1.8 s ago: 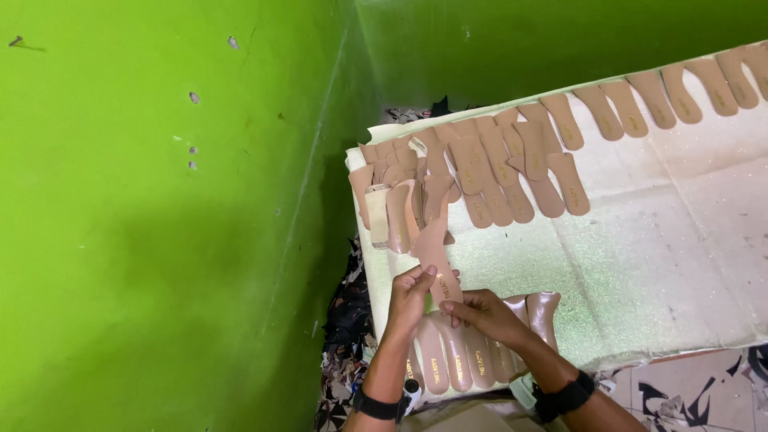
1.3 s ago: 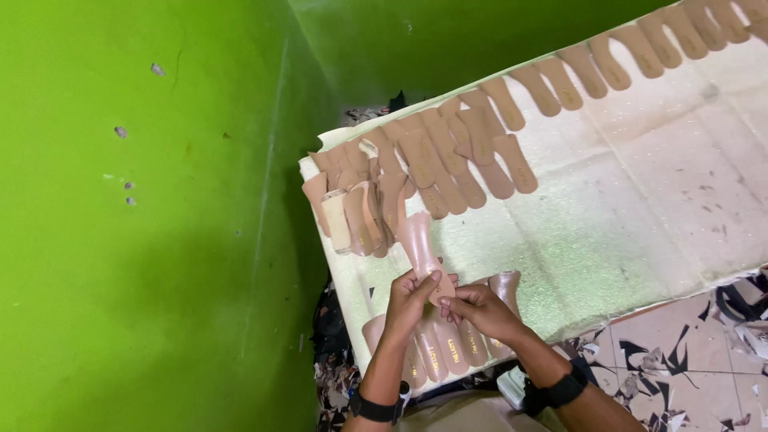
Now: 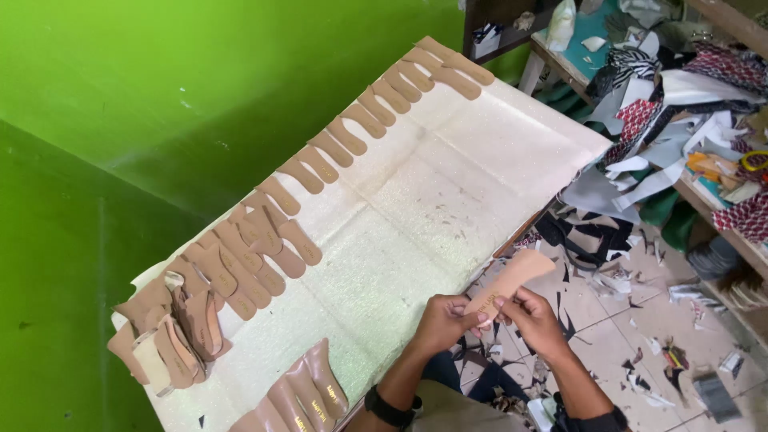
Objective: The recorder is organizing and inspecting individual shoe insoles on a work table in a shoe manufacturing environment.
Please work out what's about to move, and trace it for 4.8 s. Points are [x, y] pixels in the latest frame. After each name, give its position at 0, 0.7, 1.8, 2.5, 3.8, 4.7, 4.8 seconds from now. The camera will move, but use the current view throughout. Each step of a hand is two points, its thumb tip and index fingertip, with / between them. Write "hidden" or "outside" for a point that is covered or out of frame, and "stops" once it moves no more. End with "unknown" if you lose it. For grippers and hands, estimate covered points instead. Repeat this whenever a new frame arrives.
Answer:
tan insole with gold logo: [506, 286] [544, 165] [485, 106] [452, 98] [455, 94] stops
left hand: [483, 314]/[483, 313] [522, 179]/[520, 181] [490, 104]/[489, 109] [454, 99]/[453, 104] [457, 91]/[453, 100] [442, 111]/[444, 114] [434, 129]/[435, 131]
right hand: [499, 300]/[495, 304] [535, 183]/[534, 189] [514, 115]/[518, 119] [482, 111]/[480, 118] [477, 116]/[474, 119] [481, 126]/[478, 125] [480, 130]/[477, 131]

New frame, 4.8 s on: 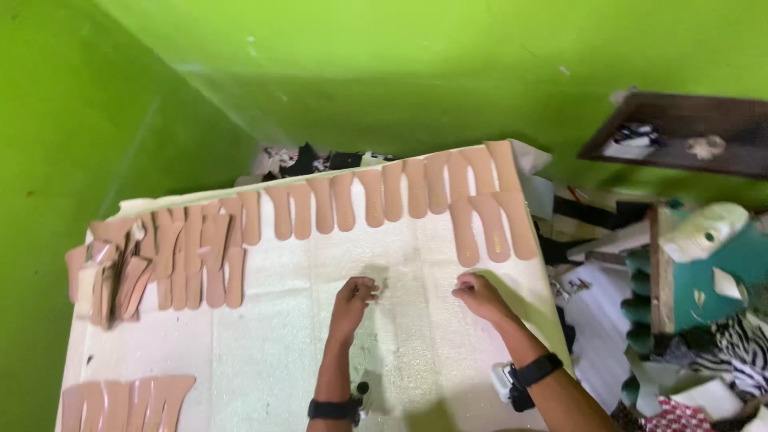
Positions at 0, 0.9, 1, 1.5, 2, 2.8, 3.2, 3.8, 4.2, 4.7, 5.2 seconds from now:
tan insole with gold logo: hidden hidden hidden hidden hidden hidden hidden hidden hidden [49, 300] [27, 310]
left hand: [366, 286]/[373, 283] outside outside outside outside [39, 333]/[41, 330] [75, 321]/[69, 310] [70, 315]/[68, 309] [77, 311]/[79, 306] [33, 325]/[32, 325] [15, 348]/[8, 347]
right hand: [453, 293]/[457, 285] [304, 366]/[302, 352] [262, 386]/[261, 374] [157, 384]/[156, 373] [109, 360]/[116, 350] [88, 346]/[96, 340] [87, 341]/[94, 333] [87, 352]/[104, 341] [109, 348]/[121, 335] [106, 349]/[119, 335] [37, 340]/[51, 332]

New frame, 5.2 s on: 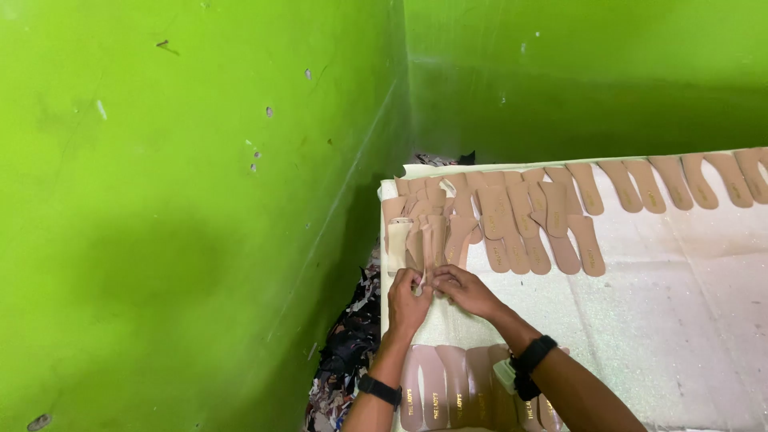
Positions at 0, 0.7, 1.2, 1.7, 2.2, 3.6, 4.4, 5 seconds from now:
tan insole with gold logo: [437, 246] [451, 289] [485, 314] [513, 359] [640, 400] outside outside outside
glossy tan insole with gold logo: hidden [425, 258] [441, 287] stops
left hand: [426, 286]/[418, 284] [423, 297]/[414, 266] [449, 310]/[453, 305] [489, 344]/[488, 346] [599, 365]/[597, 369] outside outside outside
right hand: [438, 281]/[434, 278] [447, 281]/[438, 280] [477, 303]/[469, 307] [510, 371]/[506, 364] [655, 422]/[646, 414] outside outside outside

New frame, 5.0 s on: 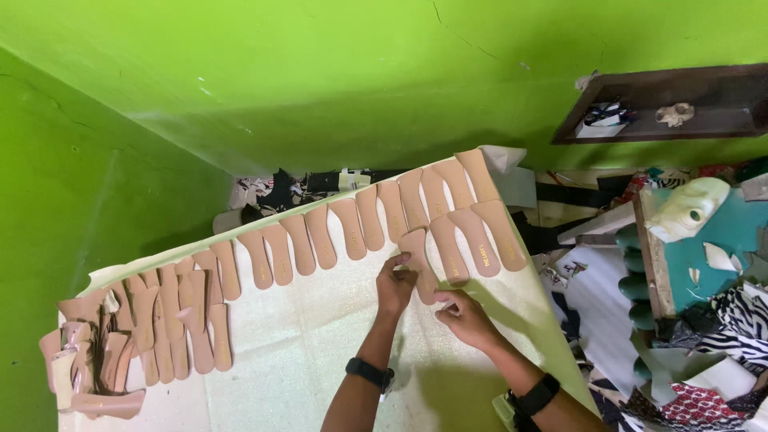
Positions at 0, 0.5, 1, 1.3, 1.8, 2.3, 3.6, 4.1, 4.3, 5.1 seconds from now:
left hand: [414, 274]/[406, 257] [413, 258]/[406, 241] [413, 258]/[408, 240] [415, 258]/[410, 240] [416, 261]/[412, 240] [416, 263]/[412, 240] [403, 286]/[385, 258] [313, 388]/[306, 373] outside outside
right hand: [438, 314]/[436, 297] [430, 307]/[429, 287] [428, 307]/[427, 290] [428, 308]/[428, 289] [428, 308]/[428, 291] [428, 306]/[427, 288] [426, 334]/[424, 293] [438, 336]/[434, 312] [434, 354]/[433, 332] outside

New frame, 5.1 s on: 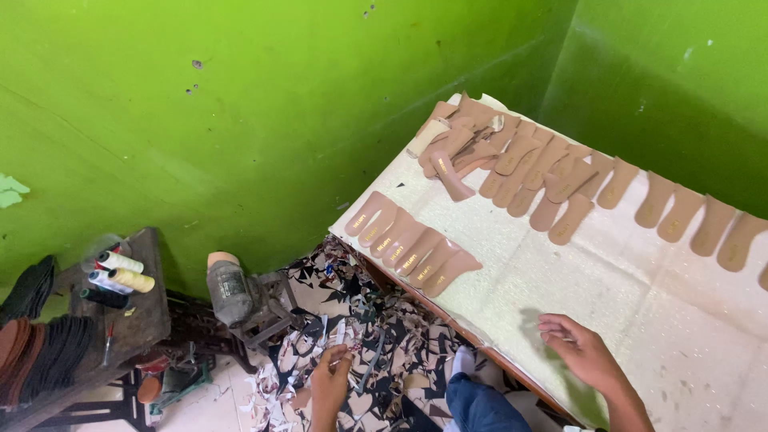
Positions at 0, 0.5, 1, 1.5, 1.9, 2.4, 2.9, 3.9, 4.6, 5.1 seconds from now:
tan insole with cream underside: [426, 137] [426, 137] [426, 137] [426, 137] [410, 136] [412, 138] [412, 140] [414, 130] [420, 150] [414, 163]
left hand: [348, 356]/[345, 348] [331, 255]/[330, 252] [346, 206]/[350, 201] [386, 150]/[387, 147] [405, 151]/[397, 141] [406, 153]/[396, 145] [401, 151]/[398, 148] [400, 139]/[398, 140] [402, 154]/[415, 140] [393, 180]/[407, 153]
right hand: [547, 337]/[541, 322] [510, 250]/[507, 241] [483, 236]/[481, 231] [463, 206]/[466, 203] [460, 209]/[464, 207] [441, 188]/[448, 186] [439, 194]/[446, 193] [444, 202]/[449, 198] [413, 171]/[424, 168] [405, 171]/[408, 173]

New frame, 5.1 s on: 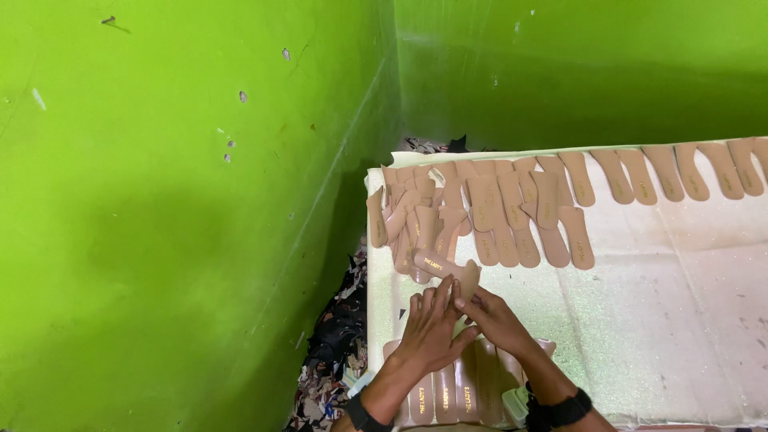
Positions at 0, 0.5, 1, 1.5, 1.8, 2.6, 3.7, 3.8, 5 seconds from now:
tan insole with cream underside: [466, 286] [492, 340] [480, 340] [494, 342] [544, 364] outside outside outside outside
left hand: [475, 332]/[454, 283] [476, 304]/[477, 295] [469, 298]/[468, 294] [476, 303]/[472, 301] [532, 326]/[529, 328] [750, 412]/[747, 407] outside outside outside
right hand: [459, 300]/[452, 294] [487, 321]/[474, 323] [488, 352]/[487, 355] [513, 366]/[508, 366] [565, 388]/[559, 384] outside outside outside outside

